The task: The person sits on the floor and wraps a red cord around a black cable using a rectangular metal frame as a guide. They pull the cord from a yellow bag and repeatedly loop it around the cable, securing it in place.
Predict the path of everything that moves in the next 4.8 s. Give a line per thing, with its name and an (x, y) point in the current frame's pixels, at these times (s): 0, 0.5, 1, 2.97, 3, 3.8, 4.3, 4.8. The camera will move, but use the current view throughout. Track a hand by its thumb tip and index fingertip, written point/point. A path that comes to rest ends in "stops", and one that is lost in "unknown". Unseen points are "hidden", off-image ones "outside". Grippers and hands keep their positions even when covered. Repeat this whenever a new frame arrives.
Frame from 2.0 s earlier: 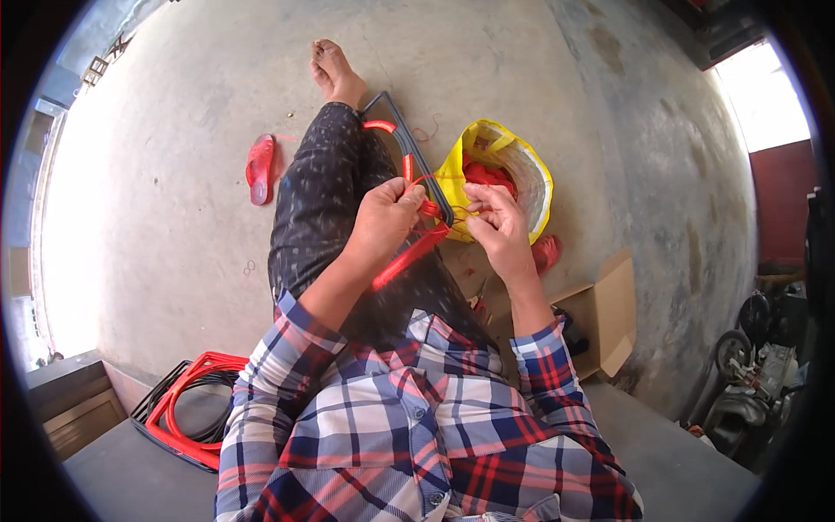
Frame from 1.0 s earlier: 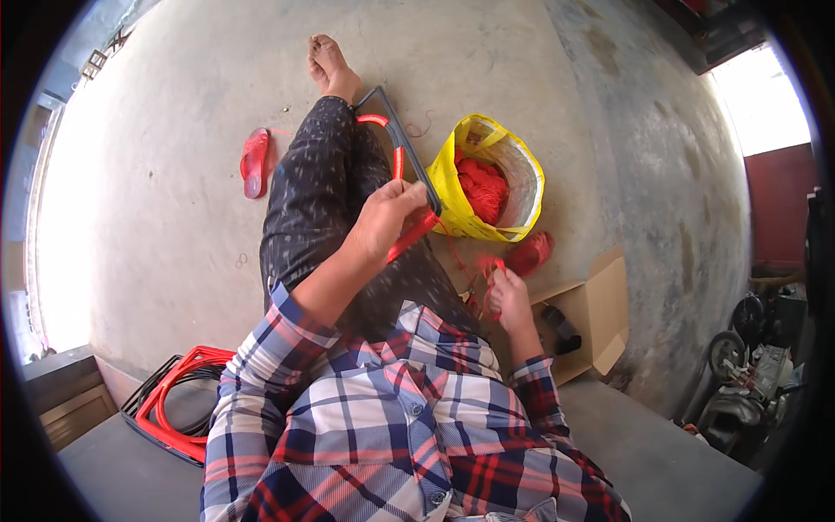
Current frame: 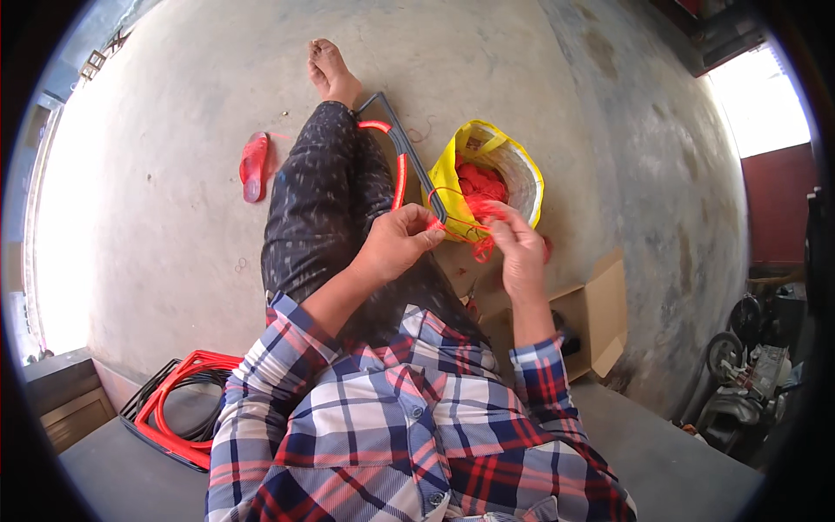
small bundle of red cord: (488, 219) (611, 267) (476, 239) (504, 292) (506, 286) (412, 212) (614, 232) (577, 377)
left hand: (437, 231)/(435, 224) (441, 231)/(438, 227) (442, 232)/(437, 228) (418, 195)/(423, 215) (420, 199)/(422, 216) (419, 222)/(421, 214) (436, 237)/(431, 234) (441, 212)/(427, 193)
right hand: (493, 221)/(488, 210) (618, 291)/(596, 296) (478, 224)/(470, 224) (507, 296)/(500, 307) (505, 290)/(497, 301) (438, 225)/(436, 210) (608, 246)/(577, 243) (565, 356)/(529, 369)

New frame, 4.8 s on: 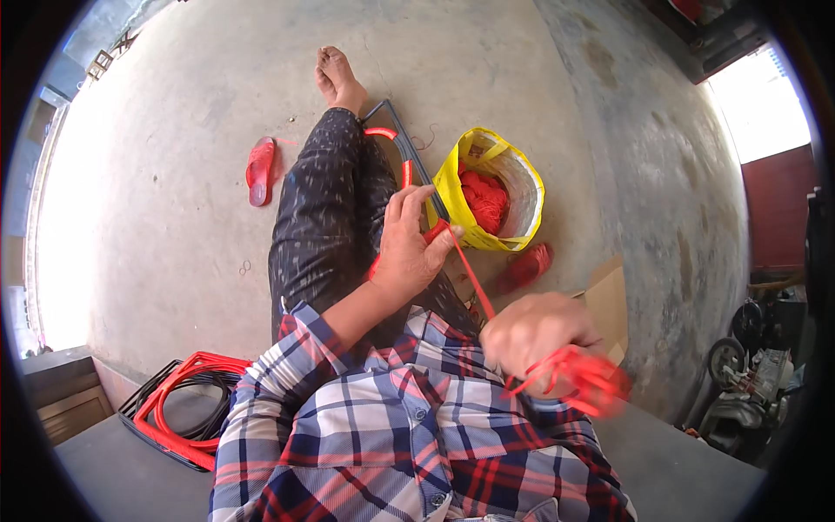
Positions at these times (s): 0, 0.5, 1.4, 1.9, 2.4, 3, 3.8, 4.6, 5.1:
small bundle of red cord: (581, 375) (433, 225) (530, 197) (581, 278) (449, 260) (478, 244) (497, 242) (435, 220) (384, 172)
left hand: (446, 217)/(432, 198) (430, 207)/(428, 218) (425, 194)/(430, 211) (416, 194)/(428, 219) (436, 261)/(441, 249) (440, 232)/(442, 226) (438, 229)/(439, 230) (441, 224)/(441, 230) (401, 182)/(406, 179)
right hand: (569, 354)/(534, 368) (444, 228)/(443, 219) (553, 185)/(537, 183) (594, 263)/(586, 268) (479, 256)/(475, 287) (466, 239)/(454, 237) (477, 245)/(472, 258) (474, 250)/(452, 252) (500, 219)/(490, 203)

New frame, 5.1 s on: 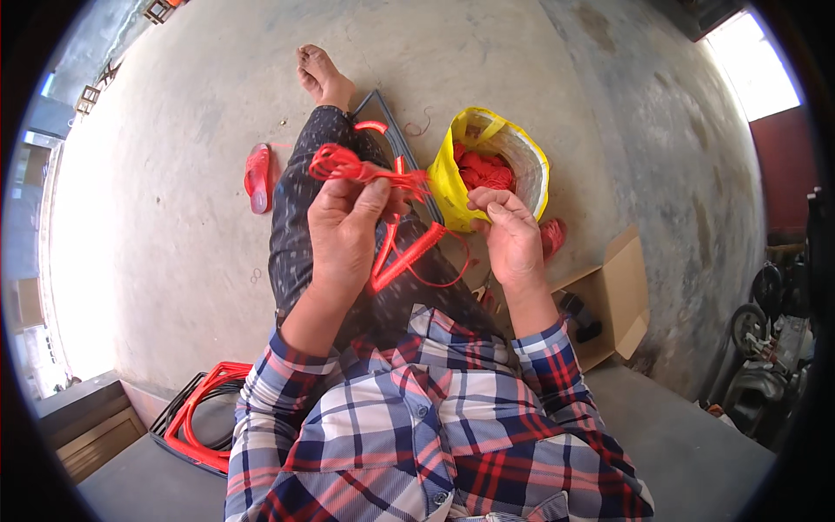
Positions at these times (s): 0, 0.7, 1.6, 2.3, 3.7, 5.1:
small bundle of red cord: (361, 171) (409, 218) (520, 218) (465, 221) (410, 208) (495, 213)
left hand: (381, 179)/(387, 175) (412, 224)/(415, 212) (436, 235)/(435, 237) (418, 233)/(413, 217) (404, 186)/(410, 197) (428, 238)/(409, 196)
right hand: (496, 203)/(484, 186) (439, 228)/(437, 211) (541, 212)/(530, 205) (471, 201)/(459, 200) (441, 207)/(437, 205) (486, 201)/(487, 216)

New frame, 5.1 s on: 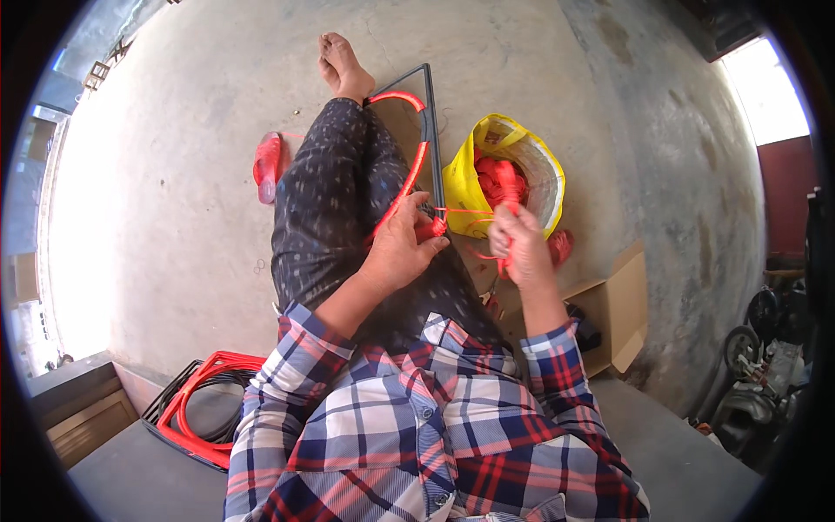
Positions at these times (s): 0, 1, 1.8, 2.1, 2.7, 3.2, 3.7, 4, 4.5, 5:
small bundle of red cord: (509, 222) (399, 173) (611, 332) (640, 433) (427, 215) (549, 182) (604, 266) (544, 273) (408, 195) (437, 199)
left hand: (440, 242)/(424, 198) (404, 193)/(408, 182) (448, 231)/(432, 218) (448, 217)/(430, 200) (417, 191)/(417, 204) (426, 192)/(430, 200) (420, 181)/(420, 204) (425, 207)/(417, 218) (394, 193)/(394, 186) (429, 222)/(428, 214)
right hand: (501, 209)/(501, 224) (458, 210)/(464, 194) (627, 355)/(590, 367) (652, 438)/(618, 455) (442, 212)/(440, 200) (574, 172)/(560, 169) (612, 259)/(605, 270) (552, 259)/(545, 270) (503, 203)/(479, 205) (451, 214)/(453, 204)

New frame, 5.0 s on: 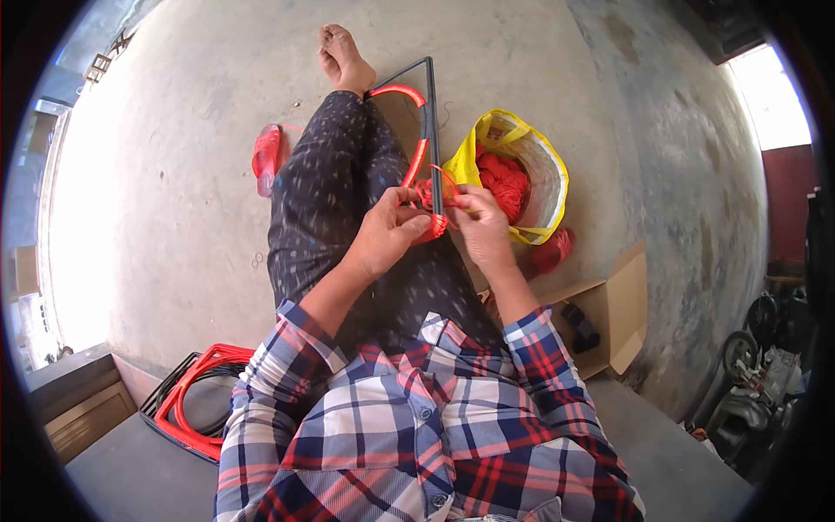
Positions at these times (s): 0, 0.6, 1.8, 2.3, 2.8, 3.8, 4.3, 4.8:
small bundle of red cord: (437, 194) (508, 334) (491, 181) (592, 264) (431, 196) (536, 235) (445, 287) (457, 223)
left hand: (429, 219)/(428, 210) (444, 232)/(434, 218) (424, 178)/(429, 195) (411, 177)/(419, 204) (421, 184)/(425, 181) (438, 258)/(429, 243) (443, 252)/(426, 222) (404, 198)/(415, 205)
right hand: (450, 211)/(453, 201) (554, 328)/(534, 330) (511, 170)/(500, 163) (611, 249)/(593, 257) (496, 212)/(465, 222) (547, 225)/(534, 212) (462, 287)/(462, 290) (471, 230)/(470, 224)

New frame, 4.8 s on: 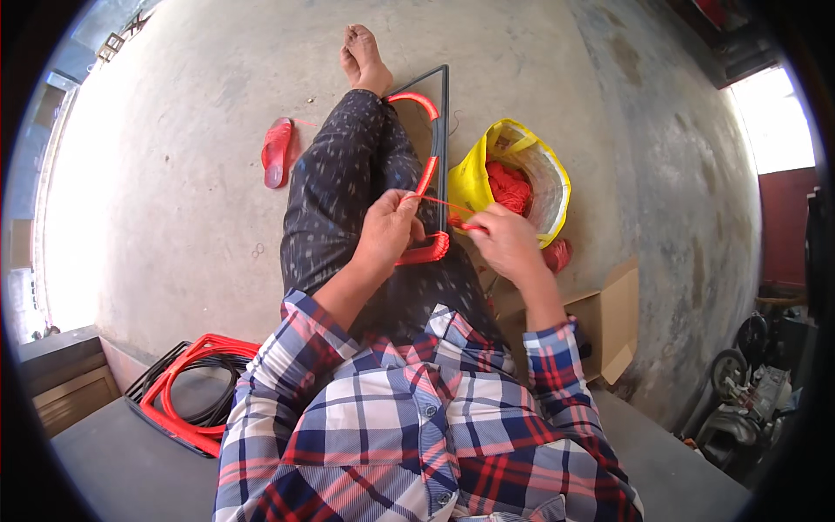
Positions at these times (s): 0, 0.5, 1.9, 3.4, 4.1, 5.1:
small bundle of red cord: (465, 224) (429, 210) (418, 190) (645, 340) (443, 220) (421, 177)
left hand: (416, 196)/(426, 204) (427, 203)/(430, 216) (404, 205)/(407, 198) (451, 216)/(447, 206) (435, 195)/(438, 211) (428, 184)/(425, 179)
right hand: (478, 232)/(477, 226) (442, 234)/(447, 208) (457, 223)/(460, 216) (635, 326)/(625, 328) (463, 213)/(463, 200) (472, 210)/(476, 199)

